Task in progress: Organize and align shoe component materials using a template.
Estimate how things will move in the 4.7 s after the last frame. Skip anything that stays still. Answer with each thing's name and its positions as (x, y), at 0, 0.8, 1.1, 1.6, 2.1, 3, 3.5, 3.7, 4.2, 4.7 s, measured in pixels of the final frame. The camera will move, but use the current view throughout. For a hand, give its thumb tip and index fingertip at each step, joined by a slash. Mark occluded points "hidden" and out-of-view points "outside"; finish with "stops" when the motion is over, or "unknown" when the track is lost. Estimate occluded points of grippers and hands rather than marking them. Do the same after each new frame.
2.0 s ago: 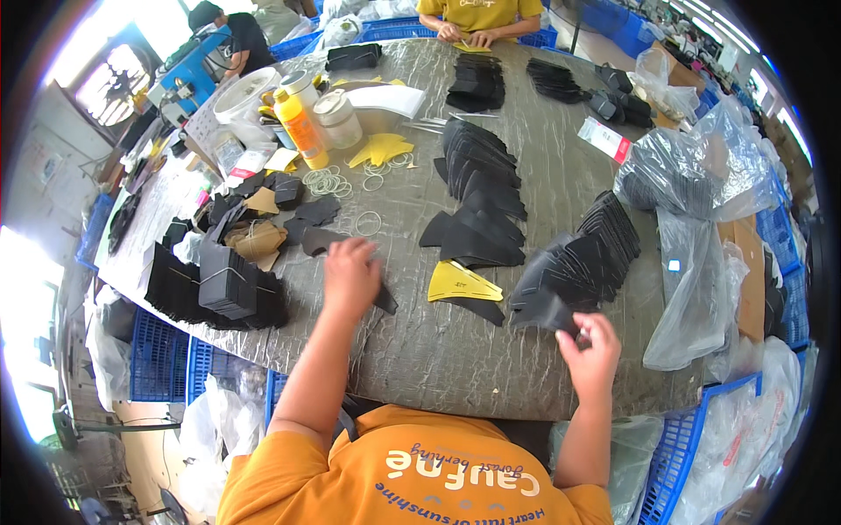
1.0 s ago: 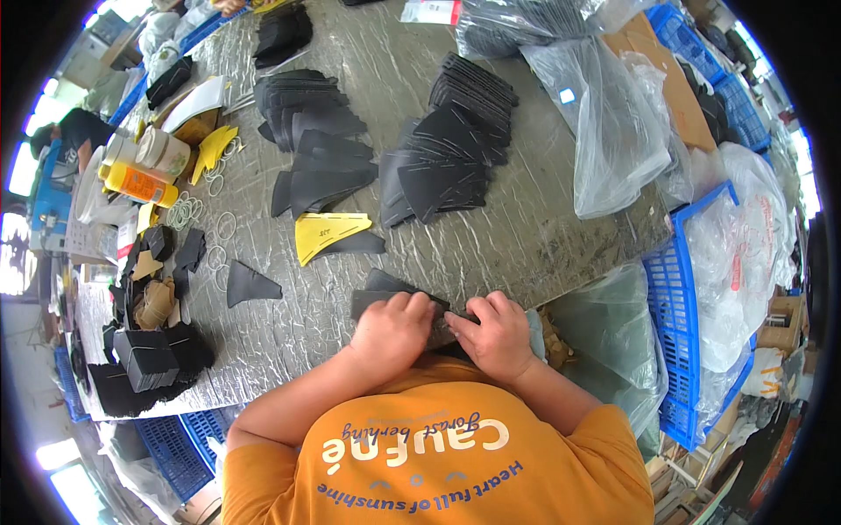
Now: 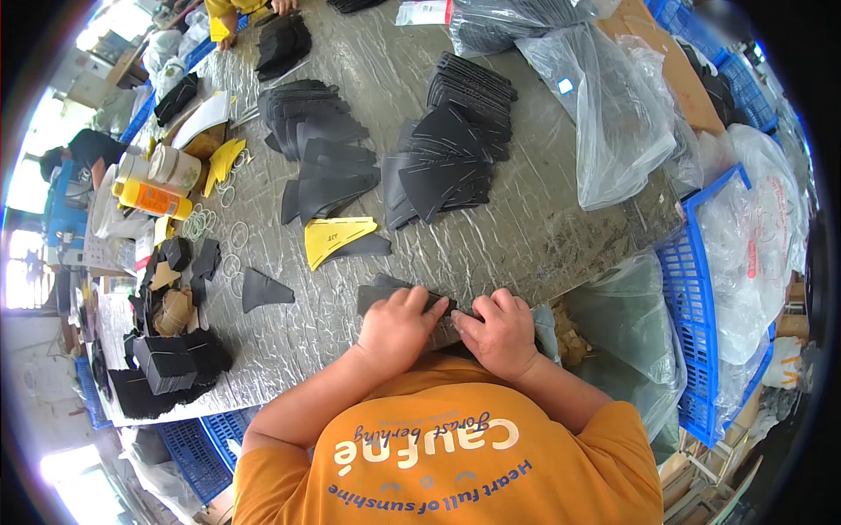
yellow slotted template: (334, 236) (334, 236) (334, 236) (325, 228) (362, 304) (355, 304) (349, 305) (353, 303) (349, 299) (354, 304)
white marking pen: hidden (463, 307) (447, 305) (408, 307) (413, 310) (412, 312) (412, 304) (387, 310) (371, 318) (380, 278)
dark notched pattern piece: (372, 299) (318, 308) (211, 254) (208, 269) stops
black flared shoe piece: (394, 283) (412, 294) (404, 296) (365, 299) (347, 311) hidden hidden hidden hidden hidden
left hand: (415, 321)/(441, 302) (316, 319)/(332, 300) (232, 273)/(225, 252) (323, 246)/(307, 231) (360, 324)/(346, 296) (353, 324)/(348, 303) stops
right hand: (462, 329)/(456, 321) (468, 320)/(462, 314) (442, 317)/(440, 294) (404, 313)/(397, 290) (407, 318)/(399, 292) (403, 318)/(396, 296) (392, 305)/(384, 283) (375, 314)/(379, 311) (361, 326)/(365, 323) (367, 284)/(371, 282)

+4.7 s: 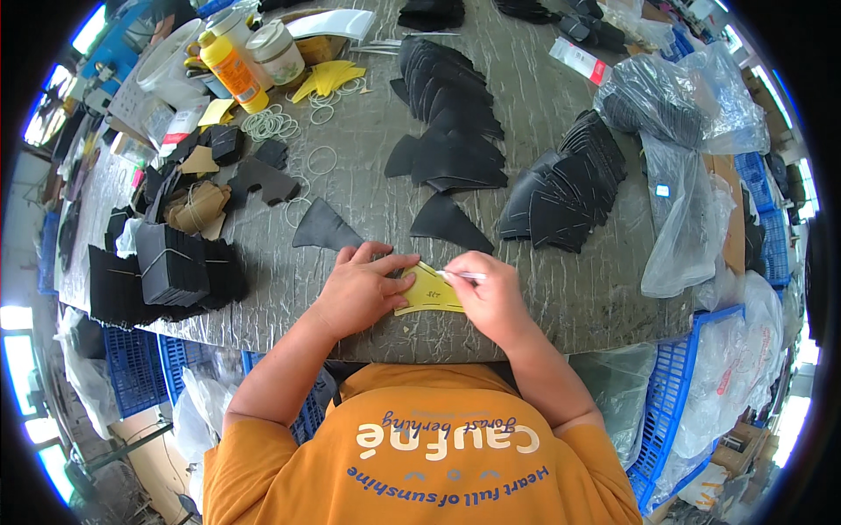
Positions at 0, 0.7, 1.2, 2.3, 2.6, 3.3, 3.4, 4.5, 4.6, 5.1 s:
yellow slotted template: (430, 290) (433, 292) (552, 212) (447, 299) (449, 300) (449, 294) (449, 293) (449, 302) (451, 301) (475, 271)
white marking pen: (464, 276) (483, 272) hidden (473, 319) (474, 318) (447, 320) (438, 324) (476, 290) (502, 298) (512, 278)
black flared shoe piece: hidden hidden (541, 233) (539, 213) stops
black flared shoe piece: (447, 222) (447, 222) (450, 225) (420, 282) hidden hidden hidden hidden hidden hidden
left hand: (396, 306)/(409, 283) (393, 306)/(407, 282) (417, 270)/(431, 236) (417, 336)/(423, 317) (414, 329)/(423, 309) (416, 323)/(426, 307) (416, 321)/(425, 308) (410, 323)/(422, 310) (410, 323)/(422, 310) (413, 261)/(420, 248)
right hand: (447, 276)/(454, 275) (486, 291)/(481, 276) (577, 225)/(582, 225) (467, 325)/(466, 294) (467, 324)/(466, 294) (433, 325)/(448, 320) (427, 330)/(442, 326) (466, 291)/(475, 291) (494, 299)/(501, 297) (504, 279)/(508, 274)

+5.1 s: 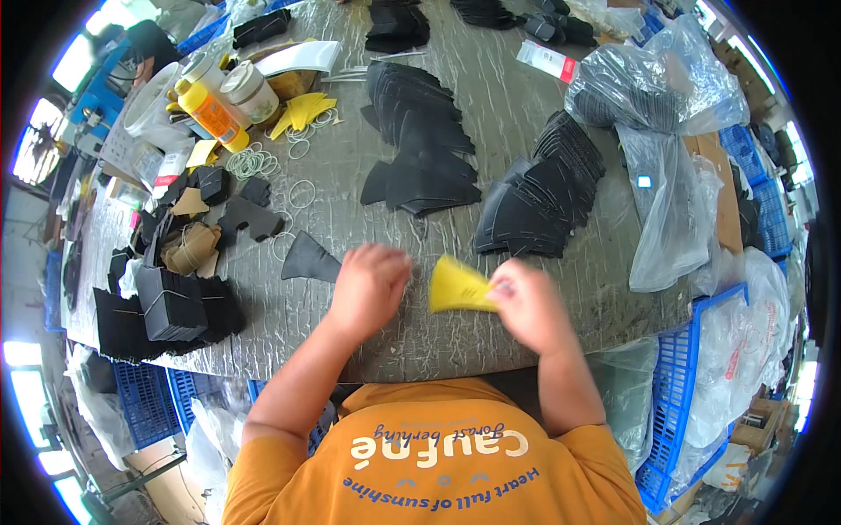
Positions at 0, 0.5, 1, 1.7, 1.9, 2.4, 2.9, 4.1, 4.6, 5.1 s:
yellow slotted template: (459, 287) (458, 276) (420, 316) (418, 315) (415, 316) (418, 315) (417, 316) (456, 293) (422, 324) (419, 317)
white marking pen: (498, 290) (473, 305) (448, 319) (456, 318) (448, 323) (464, 318) (431, 298) hidden (451, 330) (450, 326)
black flared shoe piece: (431, 188) (402, 287) (390, 296) hidden hidden hidden hidden (521, 211) stops
black flared shoe piece: hidden hidden hidden hidden hidden hidden (429, 190) (415, 290) (424, 347) (391, 306)
left hand: (399, 282)/(405, 270) (384, 335)/(399, 313) (399, 349)/(402, 325) (389, 344)/(394, 324) (389, 343)/(395, 326) (390, 340)/(396, 325) (390, 341)/(397, 326) (400, 331)/(411, 308) (401, 363)/(401, 344) (401, 354)/(404, 336)
right hand: (490, 292)/(493, 287) (492, 288)/(495, 278) (443, 324)/(438, 301) (445, 317)/(441, 294) (430, 330)/(437, 325) (453, 322)/(460, 319) (425, 301)/(429, 300) (495, 295)/(497, 292) (446, 336)/(446, 320) (445, 337)/(442, 311)

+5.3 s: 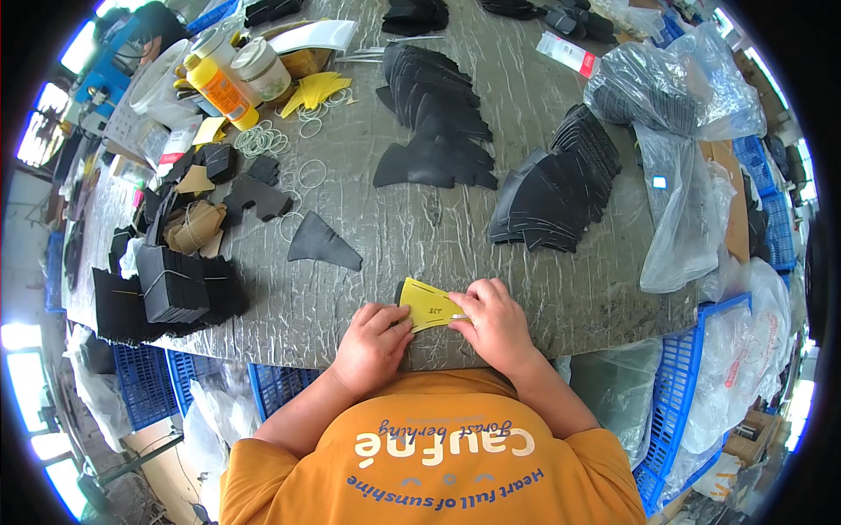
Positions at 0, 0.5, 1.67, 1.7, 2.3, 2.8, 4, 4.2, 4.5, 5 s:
yellow slotted template: (427, 306) (422, 308) (426, 308) (426, 308) (426, 309) (426, 309) (425, 326) (435, 332) stops
white marking pen: (460, 316) (457, 318) (422, 339) (424, 339) (435, 292) (496, 302) (538, 255) (528, 261) (514, 268) (490, 280)
black flared shoe piece: (399, 293) hidden hidden hidden hidden hidden (512, 250) (548, 192) (543, 189) hidden
black flared shoe piece: hidden hidden hidden hidden hidden hidden hidden hidden (506, 208) (430, 265)
right hand: (453, 327)/(452, 301) (451, 328)/(446, 302) (416, 346)/(421, 341) (418, 346)/(423, 341) (426, 296)/(431, 294) (486, 304)/(493, 302) (535, 261)/(536, 252) (578, 215)/(579, 205) (570, 213)/(572, 202) (559, 216)/(569, 205)

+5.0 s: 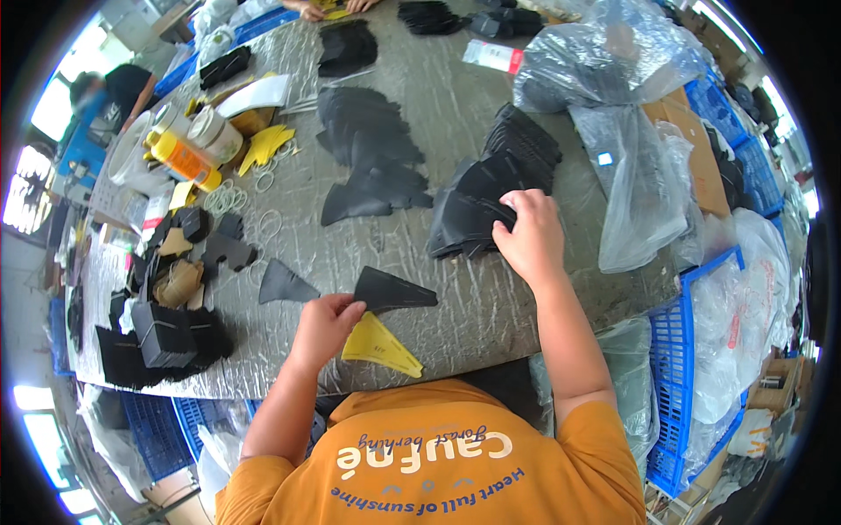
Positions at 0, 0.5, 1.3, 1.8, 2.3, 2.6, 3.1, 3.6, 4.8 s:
yellow slotted template: (377, 345) (373, 343) (380, 300) (376, 302) (375, 302) (371, 303) (370, 301) (382, 364) (369, 332)
white marking pen: (445, 293) (428, 307) (432, 319) (435, 317) (432, 312) (407, 312) (404, 311) (419, 299) (402, 344)
black flared shoe piece: (389, 290) (386, 303) hidden hidden hidden hidden hidden (383, 306) (467, 219)
left hand: (360, 308)/(354, 307) (361, 366)/(355, 355) (361, 327)/(374, 302) (363, 319)/(376, 301) (363, 321)/(377, 300) (364, 320)/(377, 301) (366, 316)/(378, 300) (361, 389)/(372, 369) (413, 115)/(385, 98)
right hand: (502, 218)/(508, 205) (426, 321)/(422, 301) (427, 326)/(422, 306) (430, 324)/(424, 303) (428, 315)/(424, 298) (401, 310)/(408, 308) (399, 312)/(405, 310) (421, 315)/(418, 295) (398, 355)/(397, 331)

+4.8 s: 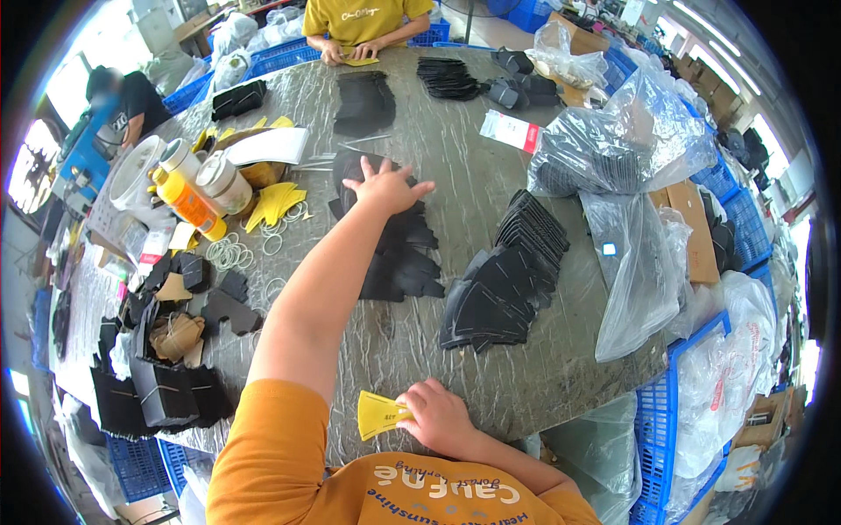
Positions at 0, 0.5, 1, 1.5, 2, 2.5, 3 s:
black flared shoe piece: hidden (367, 371) (372, 394) (388, 421) hidden hidden hidden
black flared shoe piece: (284, 354) (284, 354) (281, 354) (255, 345) stops
fanned stack of black shoe pieces: (394, 232) (384, 287) (373, 281) stops
left hand: (432, 187)/(404, 163) (381, 297)/(367, 265) (329, 395)/(330, 370) (357, 424)/(353, 401) (376, 441)/(372, 424) (373, 440)/(370, 424) (364, 428)/(372, 412)

